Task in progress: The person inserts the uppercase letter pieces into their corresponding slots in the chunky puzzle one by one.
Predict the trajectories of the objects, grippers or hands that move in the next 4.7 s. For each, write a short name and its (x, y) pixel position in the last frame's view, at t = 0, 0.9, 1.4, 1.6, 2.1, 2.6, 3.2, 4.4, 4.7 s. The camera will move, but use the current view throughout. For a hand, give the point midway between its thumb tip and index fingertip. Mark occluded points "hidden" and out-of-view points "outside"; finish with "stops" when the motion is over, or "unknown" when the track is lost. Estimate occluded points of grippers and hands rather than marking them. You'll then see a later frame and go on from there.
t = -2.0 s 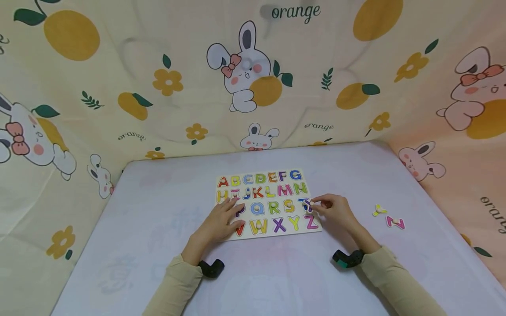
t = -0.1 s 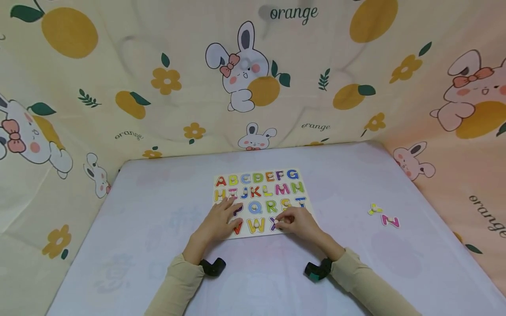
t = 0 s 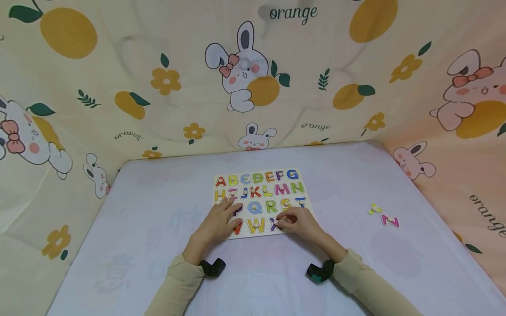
yellow letter Y piece: (375, 209) (375, 209) (375, 209) (375, 209) (375, 209) (375, 210) (374, 210) (335, 204) (319, 206)
right hand: (281, 222) (322, 206) (351, 202) (361, 202) (381, 203) (383, 210) (381, 210) (343, 204) (327, 207)

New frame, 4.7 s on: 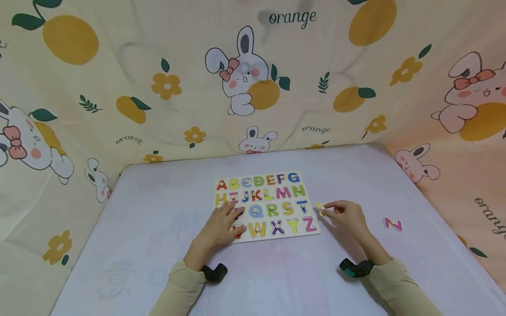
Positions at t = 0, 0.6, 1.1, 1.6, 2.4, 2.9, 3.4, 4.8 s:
yellow letter Y piece: (321, 209) (293, 225) stops
pink letter Z piece: (393, 225) (393, 225) (393, 225) (393, 225) (393, 225) (392, 224) (391, 224) (348, 206)
right hand: (328, 210) (302, 224) (299, 226) (303, 224) (335, 216) (376, 215) (404, 224) (354, 206)

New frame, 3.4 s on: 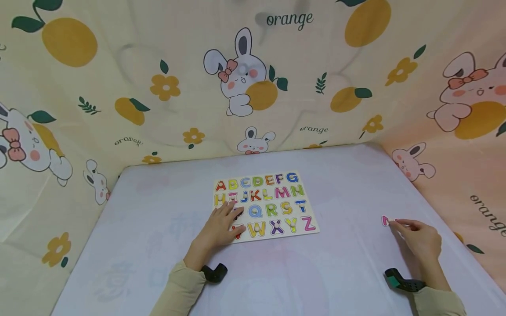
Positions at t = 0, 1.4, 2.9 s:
pink letter Z piece: (389, 222) (347, 205) (308, 222)
right hand: (401, 222) (352, 205) (312, 224)

